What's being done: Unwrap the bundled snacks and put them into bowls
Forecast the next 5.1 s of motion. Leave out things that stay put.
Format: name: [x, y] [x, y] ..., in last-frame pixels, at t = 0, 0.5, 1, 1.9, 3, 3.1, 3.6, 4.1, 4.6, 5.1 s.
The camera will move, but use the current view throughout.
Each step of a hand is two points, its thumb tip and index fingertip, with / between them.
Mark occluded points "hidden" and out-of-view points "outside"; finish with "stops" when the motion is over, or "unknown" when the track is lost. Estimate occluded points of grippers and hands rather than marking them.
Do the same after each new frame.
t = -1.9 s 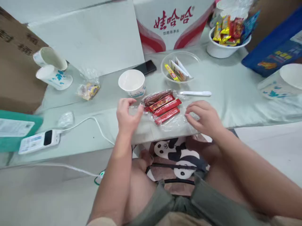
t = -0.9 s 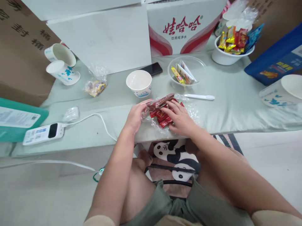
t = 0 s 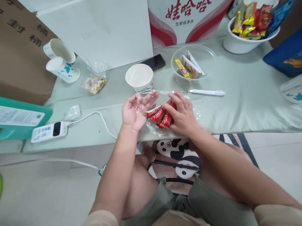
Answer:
bunch of red snack sticks: [163, 114] [164, 119] [165, 120] [220, 89] [253, 91] [257, 91] [168, 116] [171, 117] [177, 110] [175, 109]
clear plastic wrap: [156, 113] [152, 114] [154, 111] [175, 108] [174, 107] [175, 108] [162, 100] [163, 103] [162, 104] [162, 100]
left hand: [137, 92]/[147, 100] [131, 92]/[143, 98] [153, 110]/[144, 88] [156, 99]/[150, 100] [151, 99]/[150, 101] [154, 105]/[152, 106] [155, 107]/[153, 110] [165, 131]/[165, 113] [164, 116]/[158, 103] [168, 111]/[161, 99]
right hand: [164, 120]/[159, 104] [166, 119]/[156, 111] [166, 121]/[159, 114] [228, 82]/[211, 80] unknown

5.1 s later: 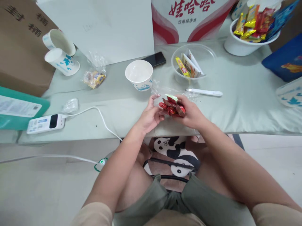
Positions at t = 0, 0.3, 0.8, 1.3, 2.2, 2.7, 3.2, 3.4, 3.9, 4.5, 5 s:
bunch of red snack sticks: [172, 107] [179, 103] [180, 102] [178, 101] [206, 87] [190, 95] [181, 104] [191, 98] [211, 93] [215, 24] [193, 57]
clear plastic wrap: [160, 97] [164, 109] [163, 105] [162, 106] [169, 112] [167, 112] [163, 111] [164, 110] [168, 109] [165, 108] [161, 104]
left hand: [165, 108]/[159, 96] [165, 107]/[161, 97] [160, 102]/[155, 98] [172, 107]/[166, 106] [159, 96]/[155, 100] [177, 107]/[170, 106] [167, 102]/[166, 101] [162, 96]/[157, 99] [158, 93]/[152, 97] [157, 91]/[150, 94] [153, 91]/[146, 93]
right hand: [172, 117]/[169, 99] [170, 112]/[169, 99] [174, 103]/[175, 97] [172, 105]/[174, 97] [189, 94]/[194, 86] [175, 105]/[180, 96] [170, 113]/[179, 106] [181, 102]/[186, 96] [205, 92]/[203, 89] [201, 40]/[215, 20] [203, 69]/[213, 52]

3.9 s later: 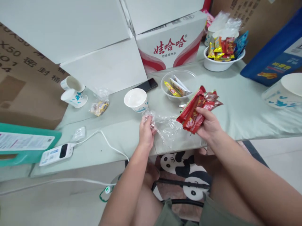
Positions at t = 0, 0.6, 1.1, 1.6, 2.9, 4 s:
bunch of red snack sticks: [198, 109] [189, 57] [178, 82] stops
clear plastic wrap: [164, 127] [161, 127] [157, 124] [157, 132] [174, 129] [164, 124]
left hand: [153, 115]/[149, 118] [151, 113]/[147, 116] [147, 115]/[143, 116] [149, 127]/[150, 126] [147, 126]/[143, 116] [152, 112]/[153, 114]
right hand: [192, 110]/[191, 106] [182, 68]/[188, 54] [188, 91]/[192, 77] [170, 125]/[168, 121] [195, 103]/[196, 108] [184, 111]/[182, 108]

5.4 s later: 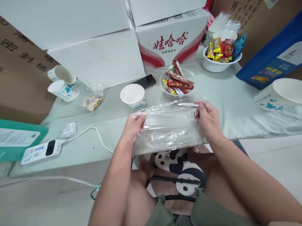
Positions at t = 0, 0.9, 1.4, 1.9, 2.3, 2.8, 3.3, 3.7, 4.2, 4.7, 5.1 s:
clear plastic wrap: [169, 124] [167, 118] [160, 119] [174, 125] [166, 123] [171, 126] [179, 129] [176, 125] [172, 124] [173, 121] [174, 121]
left hand: [150, 115]/[148, 120] [142, 113]/[139, 112] [132, 106]/[131, 108] [146, 111]/[145, 113] [145, 109]/[141, 107] [137, 110]/[135, 112] [143, 118]/[138, 116] [142, 112]/[136, 114] [140, 111]/[137, 106] [152, 122]/[149, 116] [150, 122]/[151, 123]
right hand: [197, 103]/[192, 105] [200, 109]/[203, 113] [199, 115]/[192, 105] [208, 110]/[212, 106] [191, 112]/[195, 112] [196, 113]/[203, 115] [200, 119]/[208, 117] [201, 113]/[206, 114] [206, 113]/[203, 117] [197, 111]/[198, 111] [196, 112]/[198, 111]

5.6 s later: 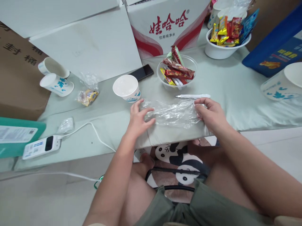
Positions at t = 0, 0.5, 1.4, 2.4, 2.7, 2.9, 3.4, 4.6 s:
clear plastic wrap: [172, 114] [171, 114] [180, 141] [161, 123] [163, 127] [168, 130] [163, 124] [167, 117]
left hand: [153, 118]/[152, 111] [152, 113]/[154, 113] [157, 125]/[163, 119] [154, 115]/[150, 113] [159, 117]/[157, 112] [157, 117]/[156, 116] [157, 120]/[149, 115] [154, 114]/[155, 115]
right hand: [194, 107]/[195, 104] [189, 108]/[190, 106] [197, 123]/[188, 113] [169, 115]/[173, 114] [166, 120]/[166, 114] [173, 120]/[172, 119] [182, 107]/[179, 105] [179, 118]/[172, 118]

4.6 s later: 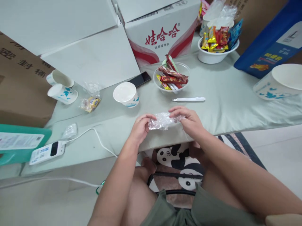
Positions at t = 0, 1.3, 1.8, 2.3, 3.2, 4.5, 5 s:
clear plastic wrap: [164, 121] [137, 114] [121, 99] hidden hidden [127, 96] [127, 96]
plastic-wrapped yellow snack bundle: [91, 104] [91, 104] [91, 104] [91, 104] hidden [158, 114] [157, 116]
white pen-shaped craft knife: [190, 99] [190, 99] [190, 99] [190, 99] hidden [191, 102] [170, 111]
left hand: [152, 119]/[153, 119] [132, 121]/[133, 116] [122, 122]/[124, 123] [116, 122]/[118, 122] [95, 121]/[112, 123] [155, 122]/[161, 122] [152, 122]/[153, 125]
right hand: [175, 121]/[168, 121] [138, 114]/[146, 104] [129, 98]/[126, 98] [97, 104]/[88, 102] unknown

